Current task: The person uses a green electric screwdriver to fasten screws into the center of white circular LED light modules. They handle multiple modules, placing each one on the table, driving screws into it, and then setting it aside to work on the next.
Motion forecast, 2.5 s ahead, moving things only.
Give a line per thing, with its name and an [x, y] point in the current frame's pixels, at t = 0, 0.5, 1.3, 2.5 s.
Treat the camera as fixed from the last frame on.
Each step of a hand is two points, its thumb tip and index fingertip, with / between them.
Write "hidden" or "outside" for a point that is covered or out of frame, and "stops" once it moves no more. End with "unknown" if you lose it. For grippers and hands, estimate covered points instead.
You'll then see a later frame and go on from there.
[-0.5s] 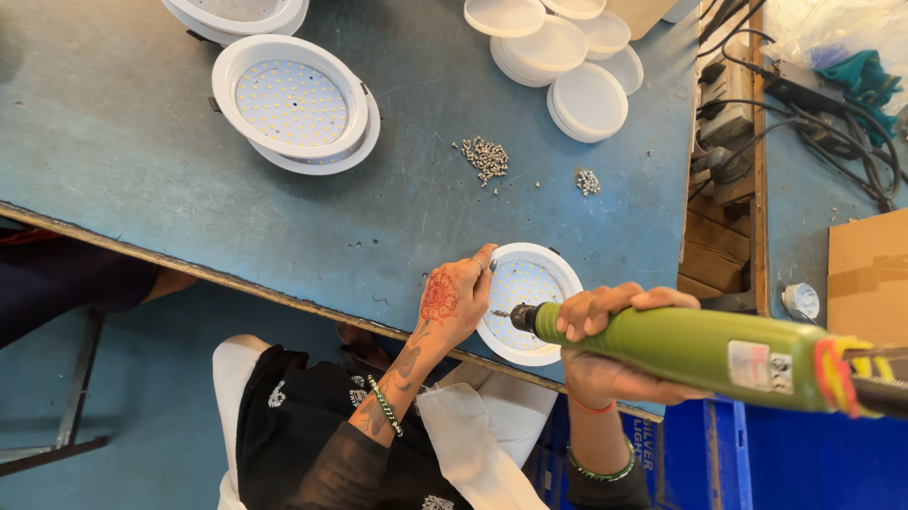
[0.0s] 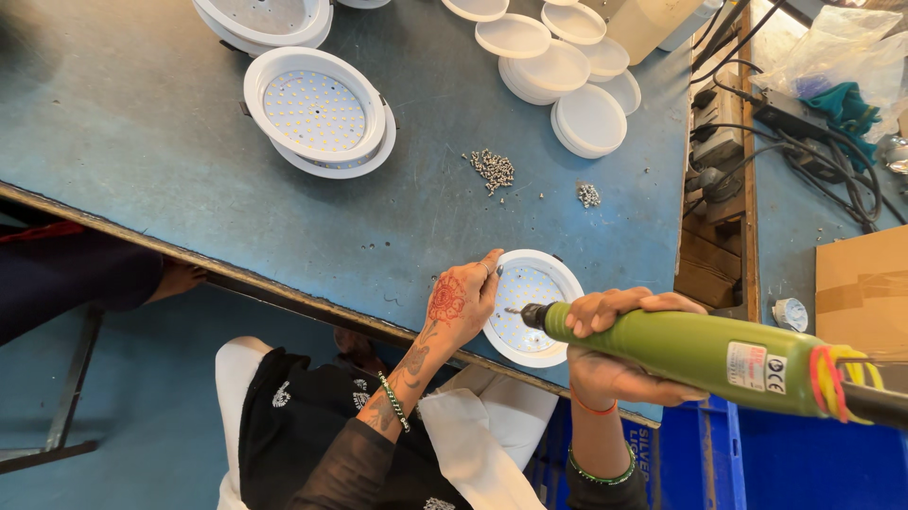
green electric screwdriver: [698, 353] [749, 299] [781, 147] [781, 147]
right hand: [705, 408]/[649, 303] [608, 328]/[650, 279] [500, 323]/[498, 316] [499, 316]/[498, 307]

